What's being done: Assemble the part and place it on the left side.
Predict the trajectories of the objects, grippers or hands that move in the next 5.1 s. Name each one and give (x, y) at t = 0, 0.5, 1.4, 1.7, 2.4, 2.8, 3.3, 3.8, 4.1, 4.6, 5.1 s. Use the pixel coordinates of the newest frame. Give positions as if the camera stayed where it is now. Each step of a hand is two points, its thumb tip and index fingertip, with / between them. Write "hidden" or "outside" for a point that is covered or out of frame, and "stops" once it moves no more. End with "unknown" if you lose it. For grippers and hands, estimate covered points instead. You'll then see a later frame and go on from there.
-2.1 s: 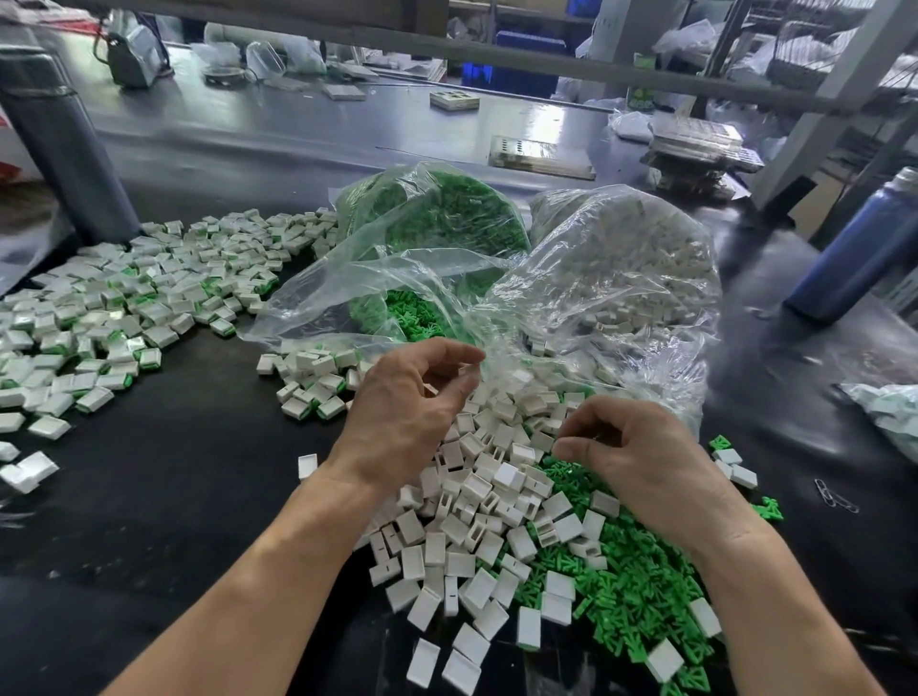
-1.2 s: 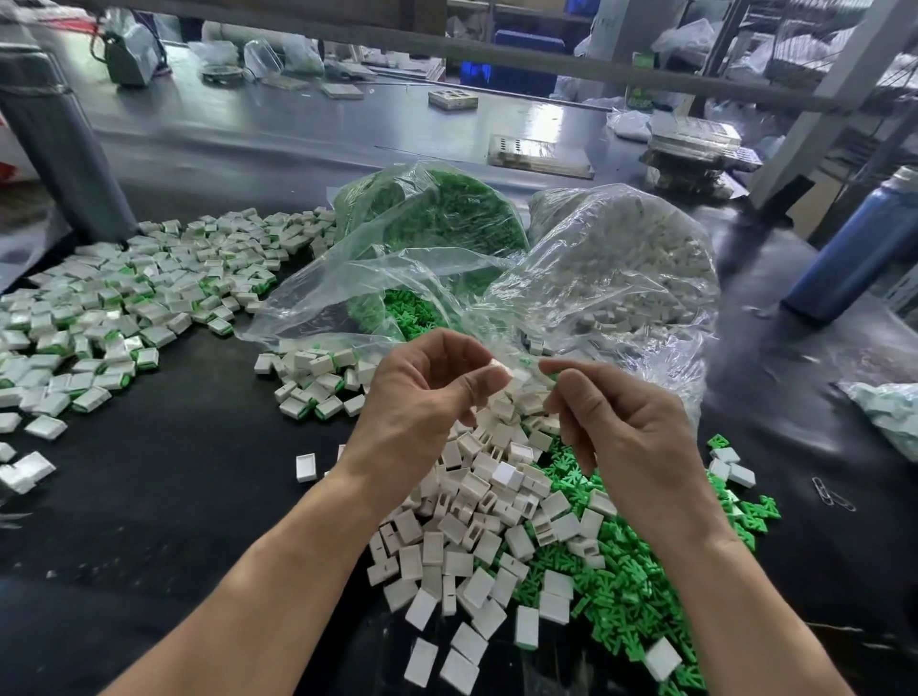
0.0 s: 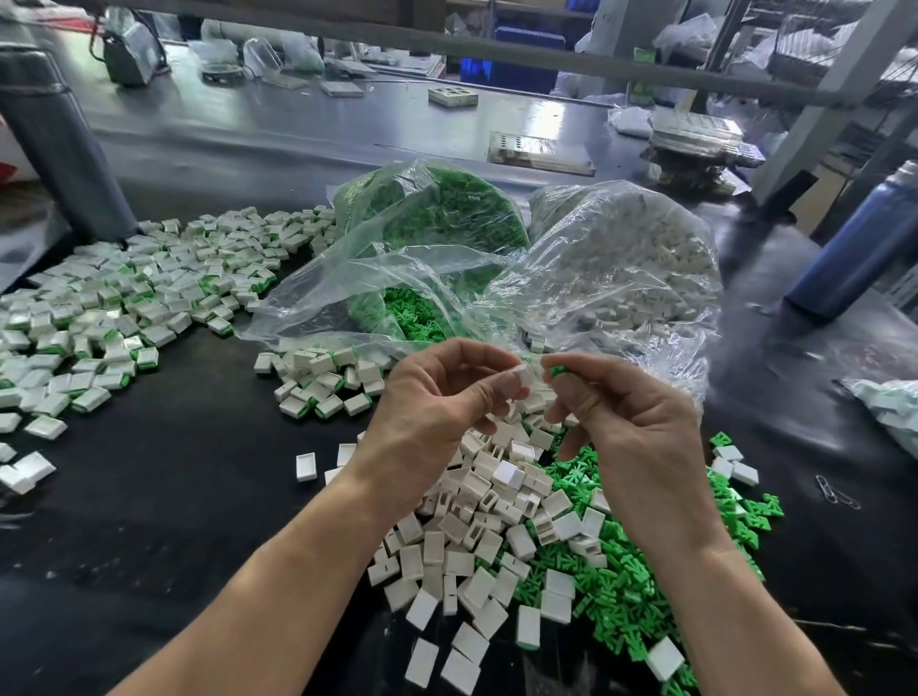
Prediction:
white plastic housing: (524, 373) (526, 384) (519, 388) (521, 386) (560, 397) (560, 394) (566, 397) (567, 397) (564, 395) (518, 373) (491, 372)
green plastic clip: (555, 370) (539, 382) (532, 388) (544, 391) (574, 397) (575, 393) hidden hidden hidden (530, 370) hidden
left hand: (517, 383)/(514, 369) (528, 390)/(523, 378) (519, 398)/(521, 383) (512, 395)/(523, 384) (559, 410)/(560, 396) (565, 410)/(567, 393) (571, 411)/(572, 393) (570, 409)/(573, 393) (566, 407)/(570, 393) (529, 384)/(526, 371) (494, 385)/(489, 374)
right hand: (558, 386)/(547, 362) (543, 401)/(543, 380) (532, 400)/(533, 390) (533, 400)/(533, 383) (572, 353)/(520, 394) (571, 353)/(518, 365) (580, 361)/(533, 375) (581, 359)/(533, 373) (578, 354)/(522, 366) (540, 380)/(531, 373) (546, 389)/(540, 385)

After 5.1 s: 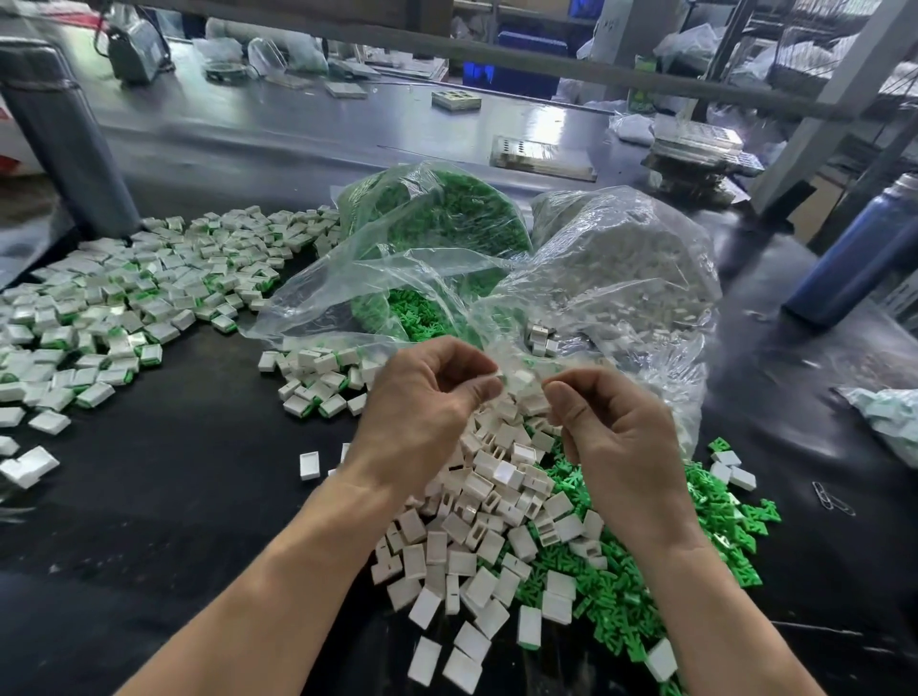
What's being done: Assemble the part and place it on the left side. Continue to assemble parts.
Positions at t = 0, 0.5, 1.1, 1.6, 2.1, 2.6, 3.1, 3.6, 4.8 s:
white plastic housing: hidden hidden hidden hidden hidden (517, 373) (524, 386) (526, 390) (521, 398)
green plastic clip: hidden hidden hidden hidden hidden (557, 398) (552, 383) (546, 385) (534, 399)
left hand: (498, 388)/(493, 376) (362, 355)/(352, 355) (384, 348)/(371, 356) (469, 406)/(476, 396) (514, 415)/(521, 392) (518, 387)/(517, 363) (532, 399)/(534, 377) (532, 405)/(535, 383) (515, 409)/(521, 407)
right hand: (550, 392)/(543, 389) (596, 399)/(602, 421) (588, 439)/(595, 442) (576, 448)/(584, 450) (584, 422)/(590, 422) (568, 396)/(562, 386) (563, 390)/(558, 377) (558, 391)/(550, 380) (532, 413)/(533, 404)

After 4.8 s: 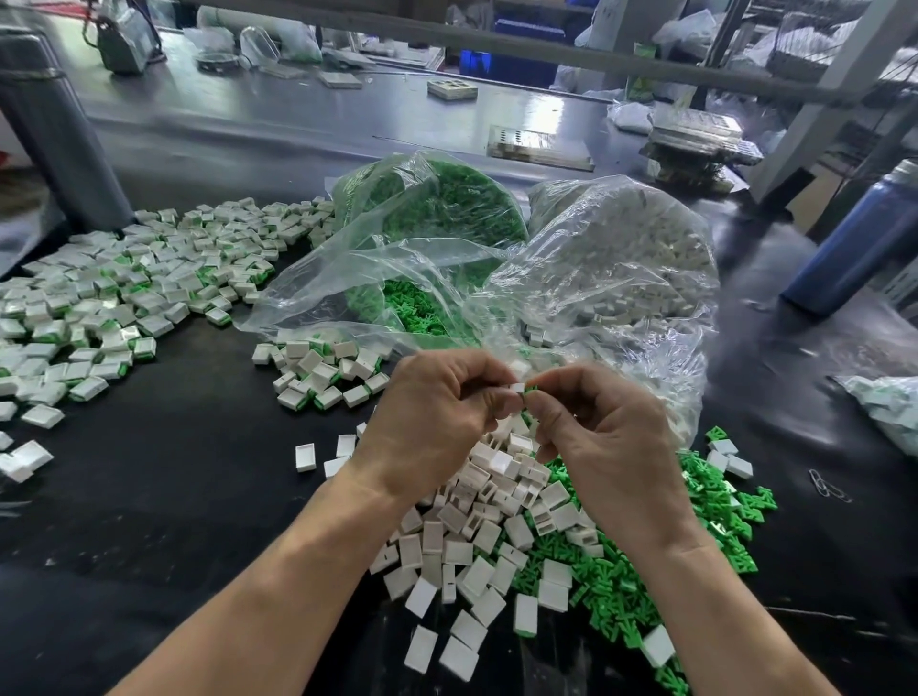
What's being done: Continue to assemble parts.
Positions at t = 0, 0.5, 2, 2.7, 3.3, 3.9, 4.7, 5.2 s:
white plastic housing: (516, 387) (522, 376) (567, 401) (562, 396) (566, 395) (512, 363) (519, 379) (524, 382)
green plastic clip: (529, 389) (535, 378) (582, 401) hidden hidden (525, 361) hidden hidden
left hand: (510, 399)/(516, 396) (514, 390)/(519, 384) (572, 415)/(572, 395) (565, 410)/(568, 394) (565, 410)/(569, 392) (521, 380)/(517, 369) (519, 396)/(522, 382) (530, 391)/(539, 366)
right hand: (527, 402)/(528, 393) (553, 379)/(533, 374) (579, 355)/(531, 381) (581, 358)/(520, 367) (582, 357)/(521, 365) (560, 362)/(544, 358) (530, 391)/(526, 381) (537, 385)/(533, 385)

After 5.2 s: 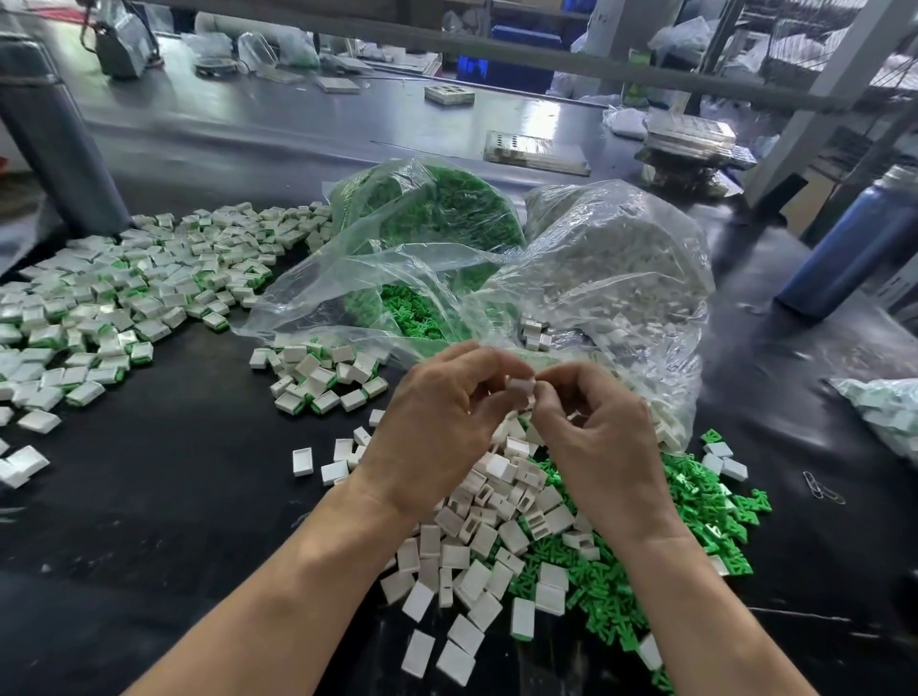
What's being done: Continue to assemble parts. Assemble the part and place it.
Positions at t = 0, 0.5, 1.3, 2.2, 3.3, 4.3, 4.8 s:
green plastic clip: hidden hidden hidden (564, 412) hidden (520, 367) (512, 372)
left hand: (526, 394)/(535, 370) (399, 360)/(396, 350) (416, 378)/(424, 367) (439, 392)/(434, 389) (507, 433)/(520, 412) (508, 389)/(506, 370) (507, 389)/(505, 374)
right hand: (534, 388)/(529, 388) (562, 384)/(559, 398) (587, 423)/(590, 428) (564, 411)/(564, 400) (512, 375)/(509, 368) (530, 374)/(528, 360) (518, 381)/(517, 367)

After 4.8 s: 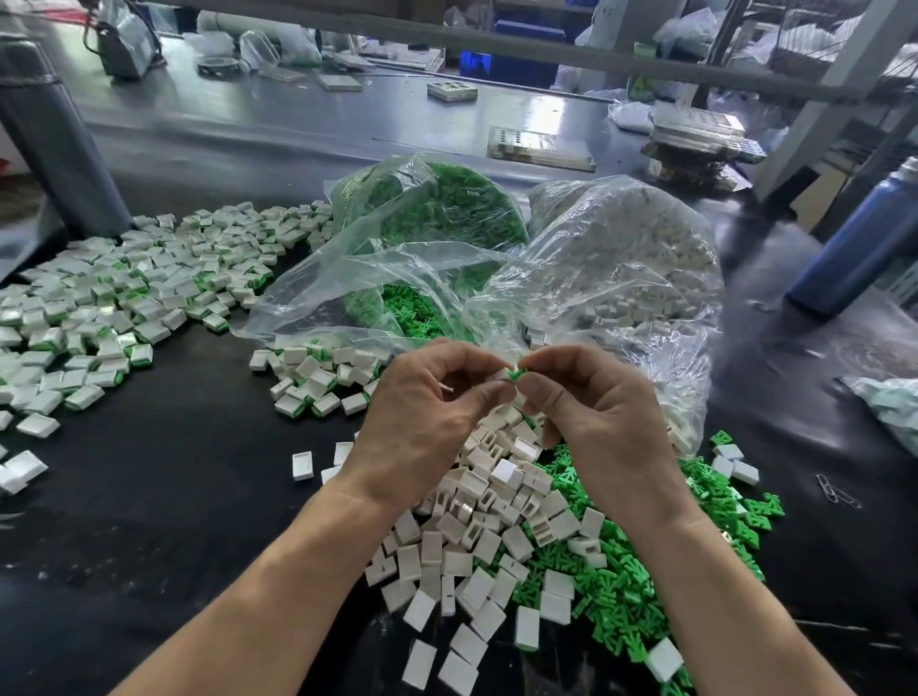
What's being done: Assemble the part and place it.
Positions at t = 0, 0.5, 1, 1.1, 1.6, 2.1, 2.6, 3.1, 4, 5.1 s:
white plastic housing: (501, 375) (498, 377) (501, 381) (499, 385) (510, 372) (549, 397) (558, 394) (559, 396) (511, 361) hidden
green plastic clip: (515, 375) (515, 378) (513, 382) (515, 381) (524, 373) (565, 396) hidden hidden (525, 361) hidden
left hand: (510, 392)/(509, 376) (505, 389)/(504, 376) (499, 392)/(503, 385) (498, 398)/(504, 390) (515, 384)/(512, 374) (562, 412)/(556, 398) (566, 410)/(568, 394) (563, 408)/(567, 394) (519, 376)/(516, 361) (372, 358)/(370, 356)
right hand: (521, 384)/(521, 369) (518, 390)/(517, 376) (520, 393)/(514, 386) (517, 398)/(511, 392) (555, 352)/(515, 380) (559, 351)/(513, 389) (566, 360)/(515, 374) (565, 359)/(517, 380) (559, 349)/(531, 359) (558, 381)/(569, 416)

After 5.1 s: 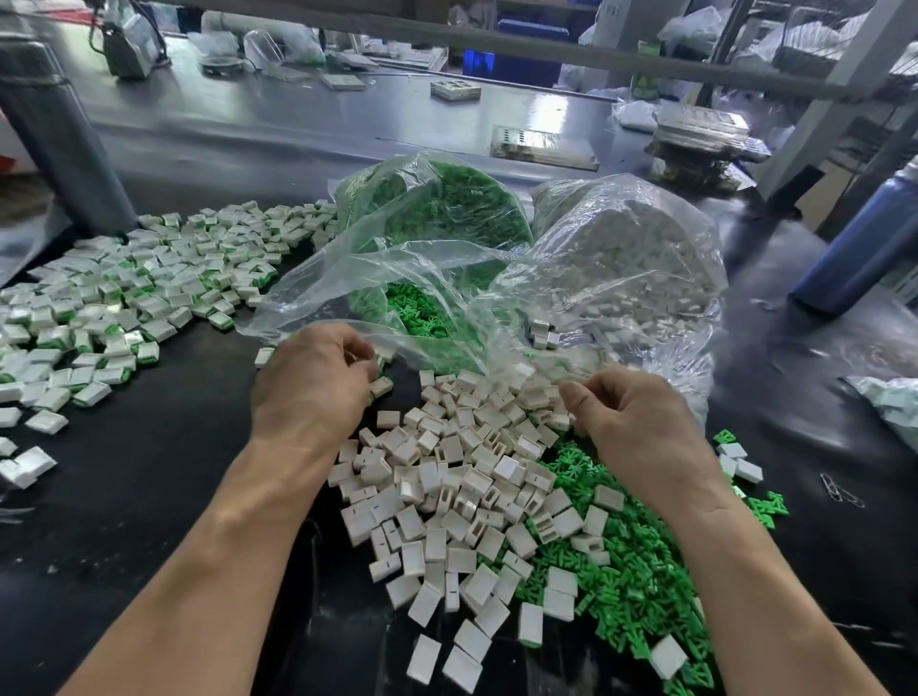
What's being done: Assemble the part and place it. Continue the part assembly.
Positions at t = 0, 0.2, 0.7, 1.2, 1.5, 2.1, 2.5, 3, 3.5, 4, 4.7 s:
green plastic clip: hidden hidden hidden hidden hidden (566, 391) (560, 387) (531, 383) (525, 373) stops
left hand: (377, 357)/(375, 354) (355, 348)/(342, 341) (368, 339)/(356, 353) (451, 394)/(461, 366) (453, 400)/(461, 369) (485, 413)/(469, 407) (489, 424)/(471, 409) (501, 392)/(503, 379) (510, 384)/(508, 374) stops
right hand: (562, 379)/(573, 414) (578, 390)/(596, 426) (595, 415)/(607, 422) (592, 436)/(586, 412) (593, 433)/(592, 432) (574, 391)/(563, 380) (566, 388)/(555, 365) (539, 394)/(535, 376) (535, 386)/(532, 368) (529, 395)/(525, 377) (530, 386)/(526, 357)

